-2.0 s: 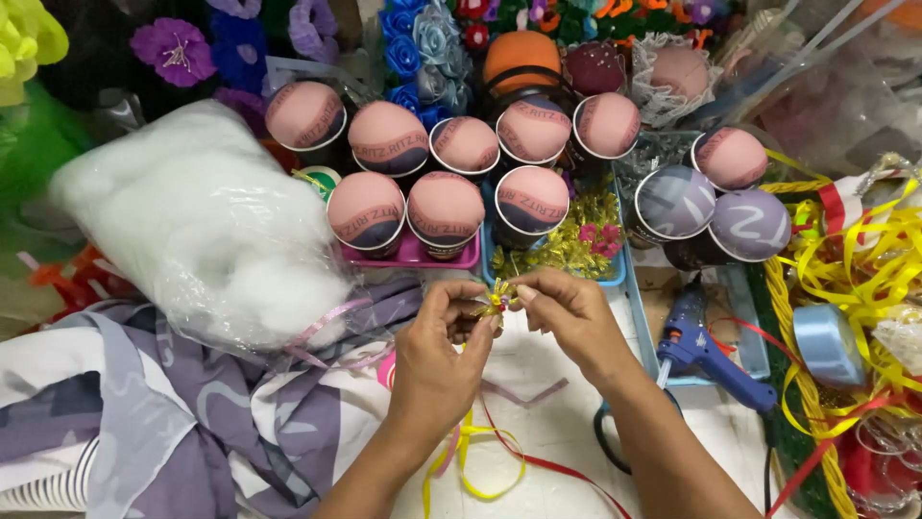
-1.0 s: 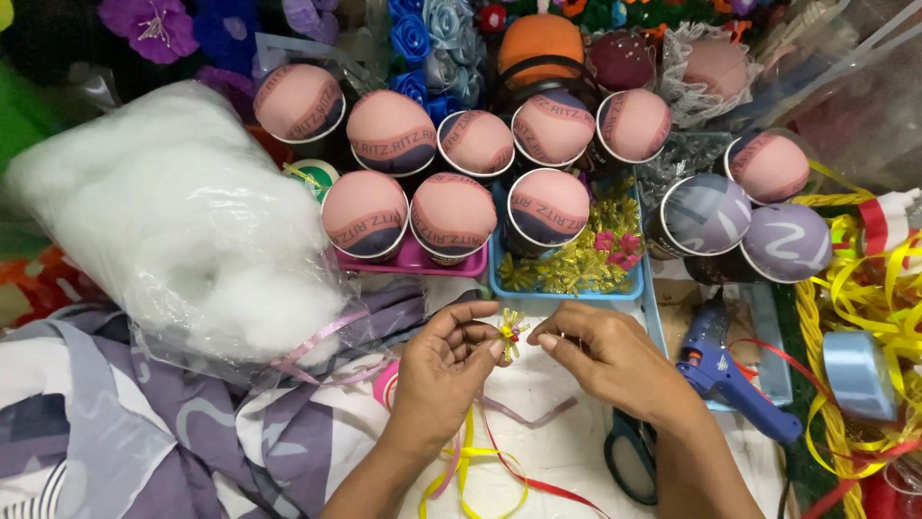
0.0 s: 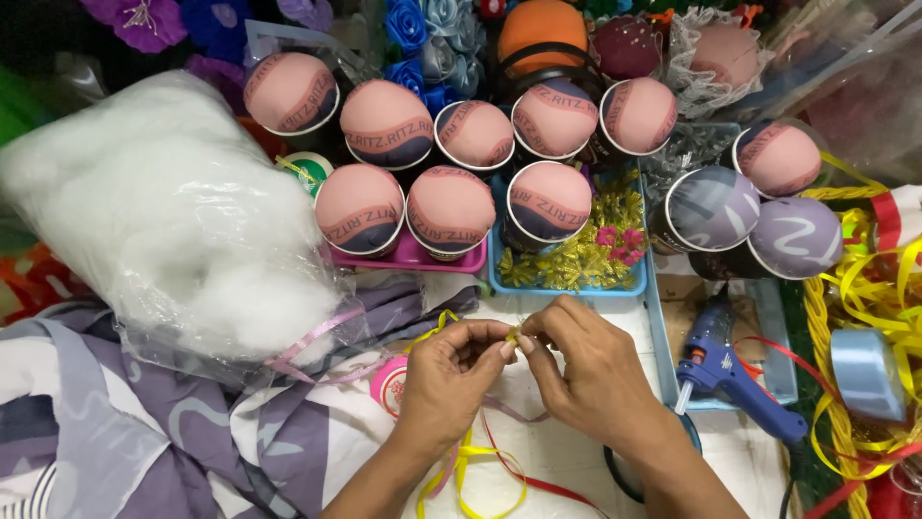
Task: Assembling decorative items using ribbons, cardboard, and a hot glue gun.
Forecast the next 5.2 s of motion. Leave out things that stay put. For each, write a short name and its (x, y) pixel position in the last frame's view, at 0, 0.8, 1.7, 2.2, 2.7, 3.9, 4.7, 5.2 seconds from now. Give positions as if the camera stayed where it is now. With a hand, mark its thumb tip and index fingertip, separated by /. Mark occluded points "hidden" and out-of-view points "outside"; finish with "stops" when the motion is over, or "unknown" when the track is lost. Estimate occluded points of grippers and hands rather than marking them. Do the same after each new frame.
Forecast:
left hand: (511, 346)/(512, 333) (504, 355)/(509, 344) (511, 353)/(512, 346) (511, 349)/(510, 346) (505, 340)/(503, 351) (498, 342)/(509, 339) (504, 341)/(506, 337) (500, 349)/(500, 352)
right hand: (526, 337)/(529, 340) (524, 342)/(531, 351) (522, 343)/(531, 357) (526, 348)/(533, 361) (513, 349)/(524, 349) (521, 331)/(527, 344) (521, 333)/(525, 352) (512, 342)/(518, 347)

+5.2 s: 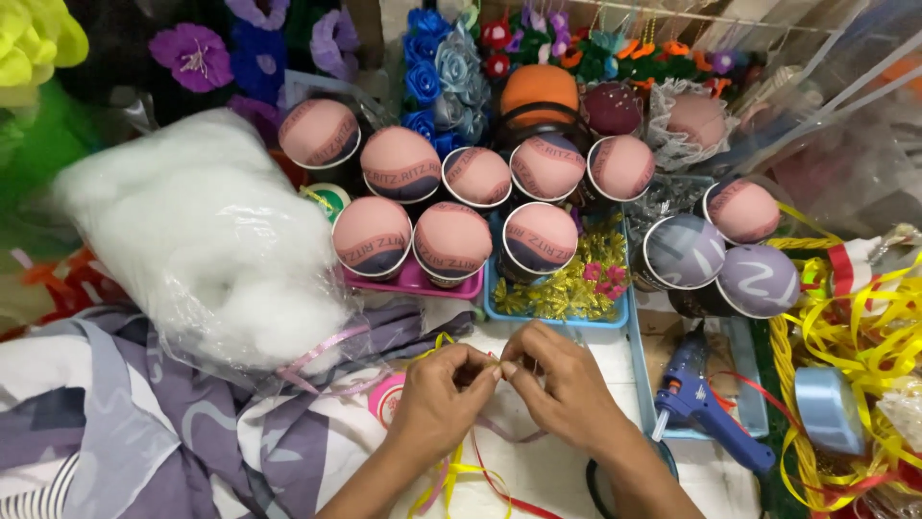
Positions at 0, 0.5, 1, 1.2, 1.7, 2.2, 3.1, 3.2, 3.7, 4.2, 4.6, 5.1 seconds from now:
small gold tinsel flower ornament: (498, 366) (513, 373) (511, 369) (500, 353) (492, 339) (505, 357) (509, 357) (504, 352) (507, 360) (505, 359) (494, 353) (504, 357)
left hand: (494, 370)/(494, 373) (501, 376)/(499, 379) (495, 370)/(496, 375) (487, 353)/(489, 359) (478, 338)/(480, 340) (493, 353)/(496, 356) (497, 357)/(498, 364) (491, 351)/(488, 360) (502, 361)/(504, 362) (500, 365)/(508, 357) (488, 351)/(493, 355) (498, 358)/(502, 361)
right hand: (505, 363)/(511, 368) (522, 362)/(520, 367) (559, 348)/(557, 357) (609, 339)/(608, 343) (665, 448)/(658, 487) (537, 360)/(527, 341) (529, 355)/(520, 361) (539, 348)/(524, 346) (520, 358)/(524, 366) (519, 359)/(525, 368) (528, 348)/(530, 352) (514, 357)/(522, 363)

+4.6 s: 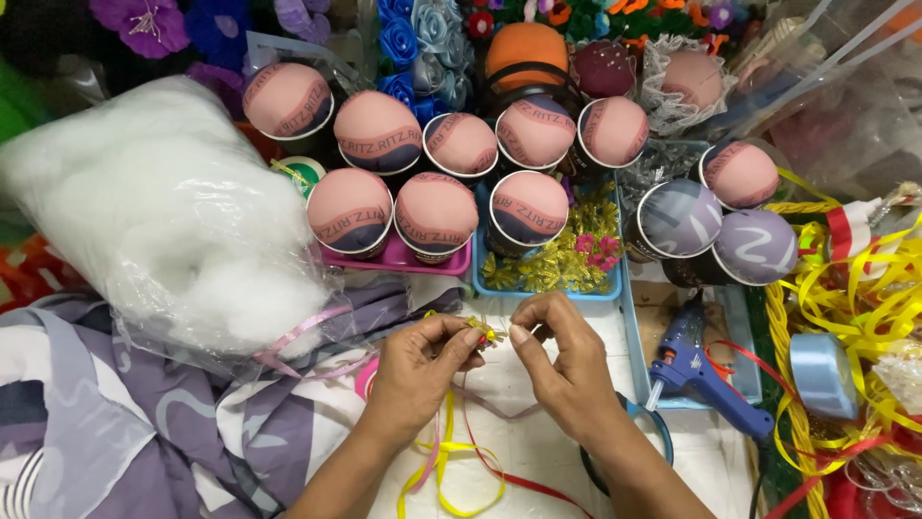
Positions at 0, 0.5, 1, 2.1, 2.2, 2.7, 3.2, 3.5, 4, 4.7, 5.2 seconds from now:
small gold tinsel flower ornament: (481, 334) (491, 338) (492, 346) (504, 372) (502, 372) (495, 347) (498, 347) (497, 346) (498, 343) (505, 346) (555, 349)
tiny yellow ribbon bud: (490, 334) hidden hidden (514, 371) hidden hidden hidden hidden hidden hidden hidden
left hand: (475, 332)/(480, 336) (485, 339)/(489, 342) (485, 341)/(490, 350) (495, 361)/(497, 378) (492, 359)/(498, 374) (488, 343)/(488, 349) (490, 345)/(494, 352) (491, 350)/(498, 350) (499, 348)/(502, 359) (503, 352)/(511, 361) (481, 334)/(500, 328)
right hand: (515, 328)/(517, 332) (501, 338)/(509, 344) (506, 343)/(516, 357) (519, 368)/(522, 375) (524, 363)/(525, 373) (511, 343)/(524, 360) (510, 345)/(521, 356) (504, 347)/(521, 358) (501, 349)/(515, 354) (509, 342)/(519, 349) (557, 341)/(565, 351)

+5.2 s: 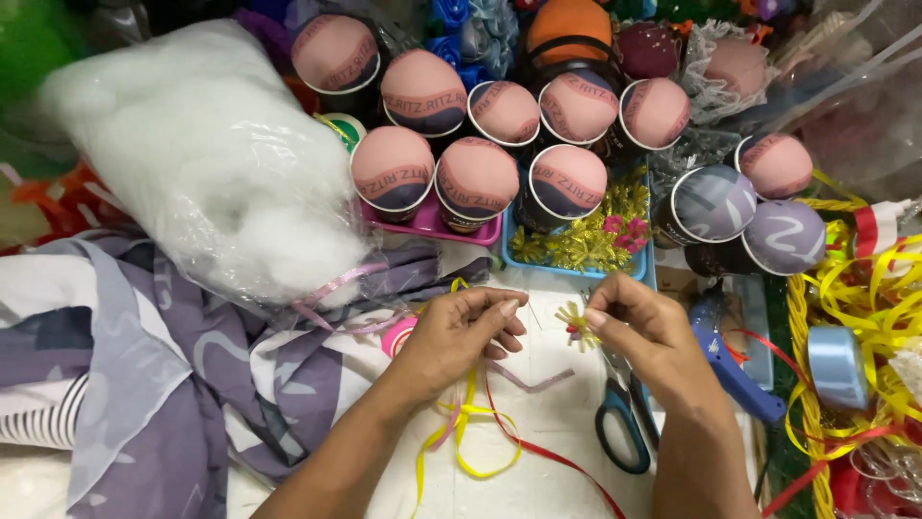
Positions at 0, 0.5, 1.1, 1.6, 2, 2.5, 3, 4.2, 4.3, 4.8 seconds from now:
small gold tinsel flower ornament: (579, 326) (544, 343) (535, 347) (520, 343) (530, 328) (533, 322) (537, 315) stops
blue hot glue gun: (720, 353) (720, 353) (720, 353) (720, 353) (708, 340) (831, 403) (864, 410) (817, 400) stops
left hand: (510, 304)/(527, 301) (540, 345)/(541, 337) (508, 344)/(510, 342) (507, 344)/(506, 339) (523, 332)/(519, 320) (620, 342)/(628, 311) (683, 341)/(662, 300) (676, 341)/(667, 287) (655, 316)/(668, 300) (666, 331)/(667, 303)
right hand: (589, 314)/(595, 325) (550, 328)/(557, 341) (573, 335)/(568, 326) (715, 415)/(699, 395) (740, 404)/(747, 342) (824, 447)/(832, 394) (837, 445)/(859, 419) (802, 437)/(816, 411) stops

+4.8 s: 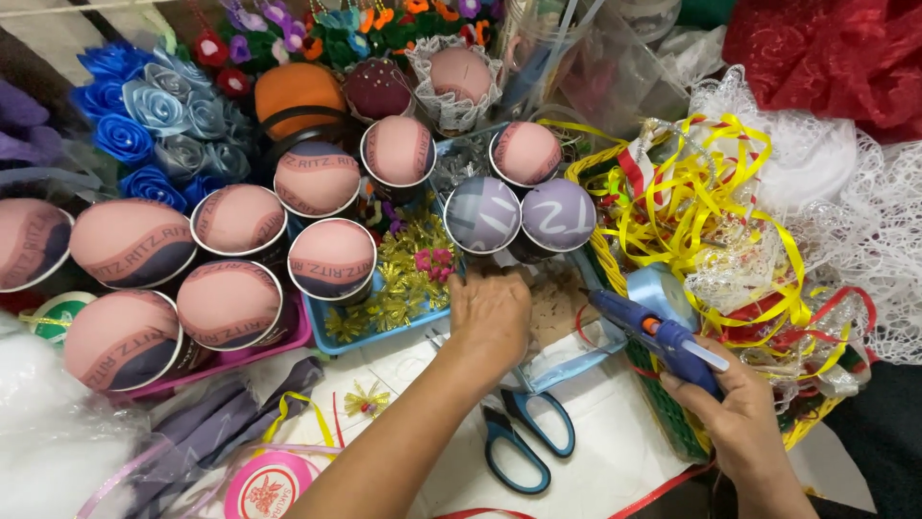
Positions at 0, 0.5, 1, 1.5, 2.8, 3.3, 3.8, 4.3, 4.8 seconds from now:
blue hot glue gun: (663, 339) (663, 340) (667, 340) (681, 340) (673, 344) (624, 358) (591, 353) (583, 349) (578, 357)
small brown cardboard square: hidden hidden hidden hidden hidden hidden hidden (325, 431) outside
left hand: (522, 333)/(514, 305) (533, 341)/(510, 304) (519, 334)/(524, 322) (493, 329)/(532, 312) (485, 285)/(503, 276) (481, 289)/(506, 274) (484, 311)/(505, 304) (316, 439)/(302, 424) (389, 517)/(376, 493)
right hand: (666, 377)/(671, 346) (666, 376)/(672, 347) (669, 380)/(674, 346) (684, 383)/(687, 356) (674, 389)/(678, 352) (645, 393)/(641, 345) (624, 385)/(612, 339) (621, 391)/(607, 337) (450, 457)/(432, 424)

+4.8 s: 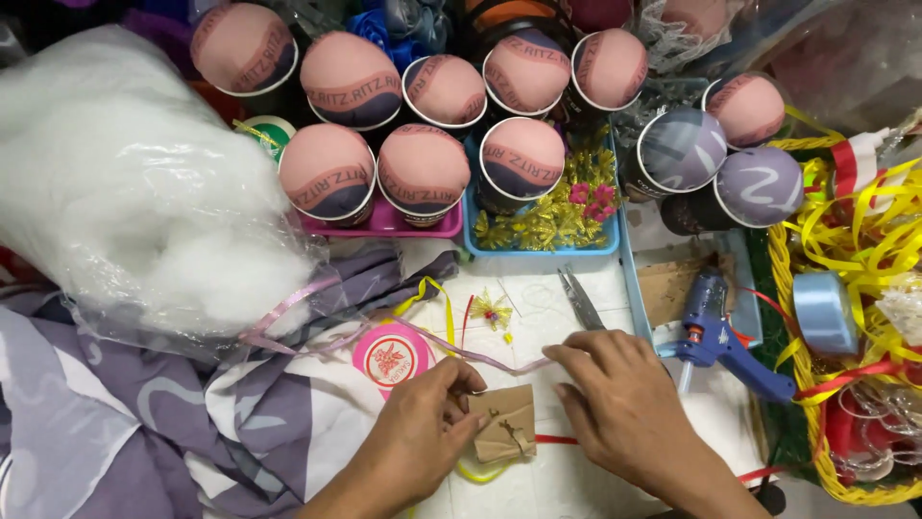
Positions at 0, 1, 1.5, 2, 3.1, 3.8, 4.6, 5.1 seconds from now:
small gold tinsel flower ornament: (491, 311) (491, 311) (491, 311) (493, 310) (499, 374) (500, 372) (499, 369) hidden
small brown cardboard square: (503, 422) (488, 356) (504, 381) (504, 381) (502, 381) (503, 387) stops
thin yellow ribbon strand: (480, 470) (397, 472) (425, 467) stops
thin pale pink ribbon strand: (511, 369) hidden hidden (390, 470) hidden hidden hidden hidden
tiny yellow ribbon bud: (507, 337) (507, 337) (507, 337) (507, 337) (507, 337) (507, 337) (513, 354) (518, 368)
left hand: (484, 420)/(477, 395) (458, 348)/(450, 326) (483, 347)/(473, 314) (475, 314)/(471, 308) (482, 394)/(477, 377) (486, 389)/(481, 366) (486, 380)/(484, 363) (508, 366)/(504, 358)
right hand: (561, 387)/(551, 352) (421, 504)/(398, 489) (572, 390)/(558, 380) (549, 366)/(538, 358) (530, 385)/(522, 374) (533, 342)/(524, 332) (523, 335)/(521, 344) (523, 362)/(511, 369)

